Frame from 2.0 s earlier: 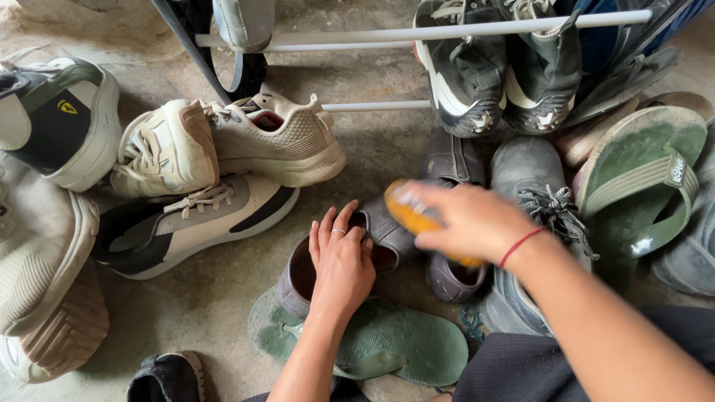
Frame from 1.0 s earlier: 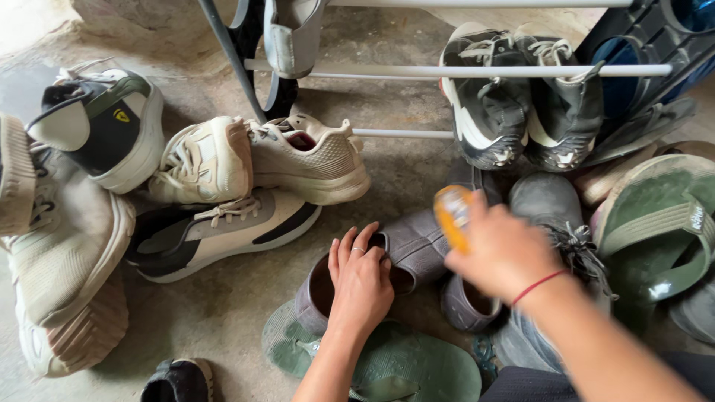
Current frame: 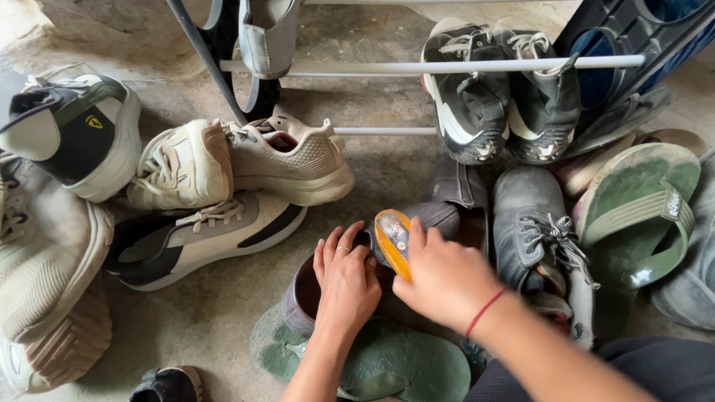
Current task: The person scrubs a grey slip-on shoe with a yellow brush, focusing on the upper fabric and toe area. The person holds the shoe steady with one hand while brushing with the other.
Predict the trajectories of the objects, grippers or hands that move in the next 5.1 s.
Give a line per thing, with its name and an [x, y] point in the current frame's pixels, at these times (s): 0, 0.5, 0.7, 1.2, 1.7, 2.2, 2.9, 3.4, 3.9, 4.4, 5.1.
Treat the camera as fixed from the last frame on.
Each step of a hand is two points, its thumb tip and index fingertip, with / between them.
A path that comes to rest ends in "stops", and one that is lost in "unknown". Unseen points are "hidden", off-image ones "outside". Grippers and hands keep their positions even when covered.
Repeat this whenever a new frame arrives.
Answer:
yellow shoe brush: [409, 257] [440, 255] [452, 241] [428, 250] [411, 275] [424, 268] [431, 243] [412, 261] [413, 263] [432, 254] [423, 255]
right hand: [402, 283]/[428, 229] [422, 273]/[450, 233] [432, 260]/[469, 225] [416, 275]/[452, 239] [401, 287]/[436, 252] [411, 280]/[443, 248] [422, 266]/[455, 237] [402, 283]/[435, 243] [404, 284]/[441, 244] [415, 276]/[447, 246] [409, 276]/[447, 239]

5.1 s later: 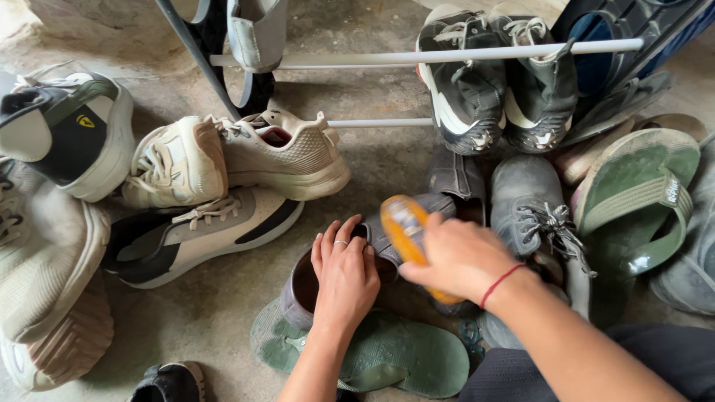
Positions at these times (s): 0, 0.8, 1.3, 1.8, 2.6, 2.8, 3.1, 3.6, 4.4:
yellow shoe brush: [421, 249] [420, 244] [416, 261] [433, 227] [431, 227] [421, 233] [452, 218] [424, 220] [455, 215]
grey slip-on shoe: [365, 257] [364, 258] [365, 257] [364, 257] [366, 257] [365, 255] [365, 256] [355, 265] [361, 275]
left hand: [367, 252]/[365, 242] [367, 251]/[365, 244] [365, 254]/[364, 242] [367, 250]/[365, 245] [368, 249]/[366, 246] [369, 249]/[367, 244] [398, 254]/[366, 238] [395, 273]/[361, 231] [393, 261]/[353, 249]
right hand: [407, 270]/[445, 232] [413, 270]/[448, 239] [406, 280]/[443, 250] [428, 256]/[463, 231] [429, 259]/[464, 232] [419, 265]/[457, 234] [446, 253]/[477, 219] [415, 251]/[442, 215] [450, 252]/[445, 192]

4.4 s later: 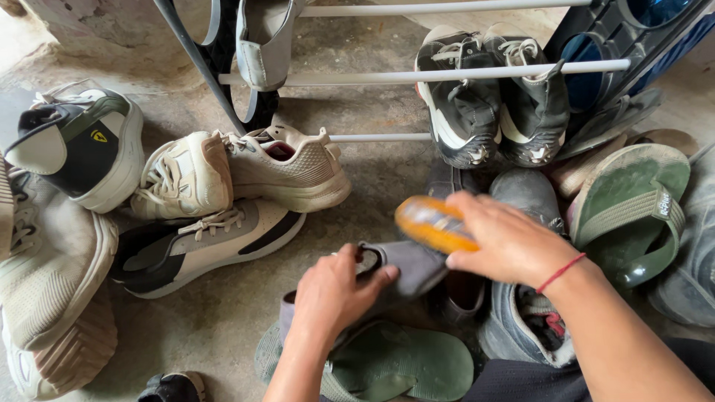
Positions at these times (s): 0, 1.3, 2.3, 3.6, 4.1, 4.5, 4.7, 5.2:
yellow shoe brush: [452, 228] [450, 225] [452, 223] [386, 260] [385, 264] [405, 246] [418, 233] [413, 238]
grey slip-on shoe: [363, 286] [355, 277] stops
left hand: [394, 272]/[355, 260] [331, 243]/[326, 265] stops
right hand: [448, 263]/[442, 206] [430, 256]/[414, 207] [461, 239]/[423, 208] [402, 270]/[358, 261] [392, 278]/[352, 274] [417, 258]/[378, 244] [432, 247]/[391, 230] [431, 256]/[385, 235]

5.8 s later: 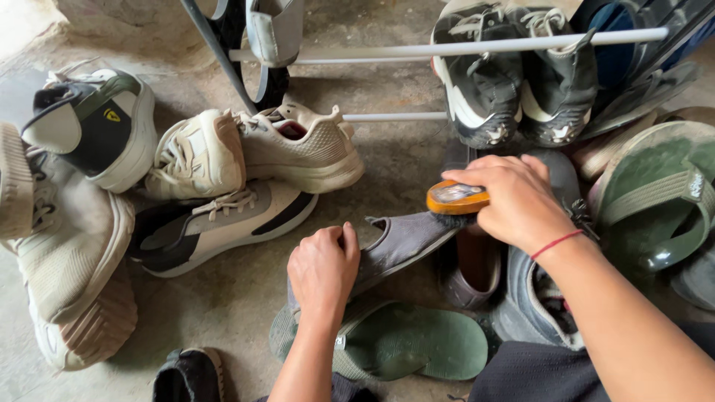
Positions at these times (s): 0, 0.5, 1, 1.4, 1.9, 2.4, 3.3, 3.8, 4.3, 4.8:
yellow shoe brush: [480, 195] [480, 195] [485, 197] [429, 217] [438, 214] [436, 217] [403, 231] stops
right hand: [481, 210]/[439, 183] [481, 210]/[440, 182] [487, 212]/[443, 183] [443, 228]/[401, 212] [455, 228]/[411, 205] [450, 234]/[408, 210] [416, 246]/[371, 236] [417, 254]/[372, 244] [423, 249]/[377, 242] [420, 247]/[375, 239]

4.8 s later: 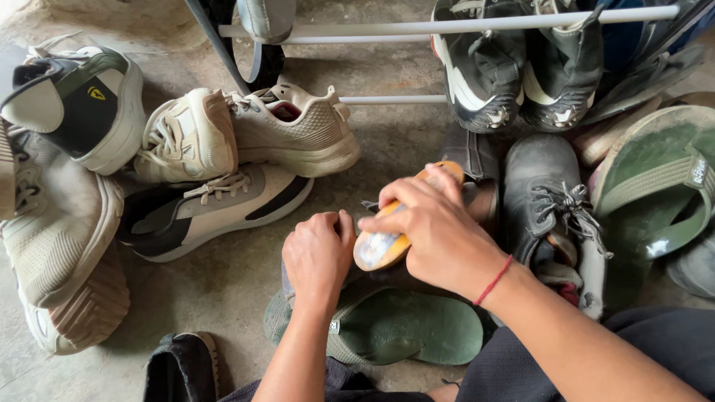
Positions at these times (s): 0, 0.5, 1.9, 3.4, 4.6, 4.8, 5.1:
yellow shoe brush: [407, 217] [412, 212] [435, 198] [436, 201] [424, 212] [477, 188] [413, 220]
right hand: [419, 234]/[373, 226] [427, 230]/[379, 221] [433, 225]/[390, 204] [411, 228]/[404, 171] [402, 237]/[394, 183] [449, 201]/[448, 152] [394, 242]/[382, 194]

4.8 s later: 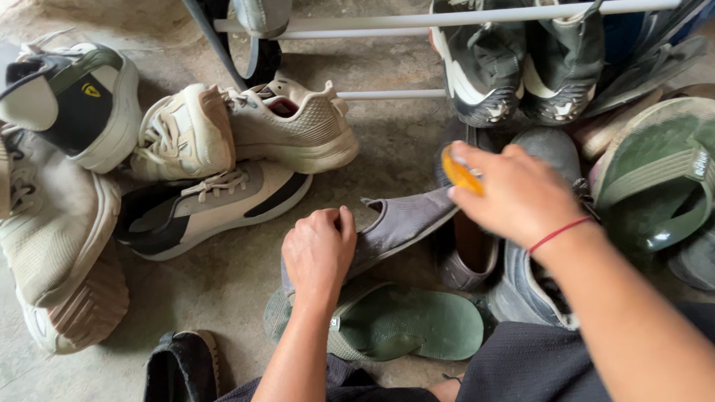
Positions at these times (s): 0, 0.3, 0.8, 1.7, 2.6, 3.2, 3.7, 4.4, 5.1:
yellow shoe brush: [480, 182] [416, 213] [408, 218] [428, 200] [468, 187] [445, 189] [452, 186] [441, 201] [437, 206]
right hand: [452, 195]/[451, 146] [397, 236]/[384, 188] [391, 240]/[381, 193] [412, 218]/[408, 180] [444, 201]/[443, 155] [428, 211]/[427, 168] [434, 206]/[433, 162] [433, 231]/[400, 163] [436, 235]/[403, 171]

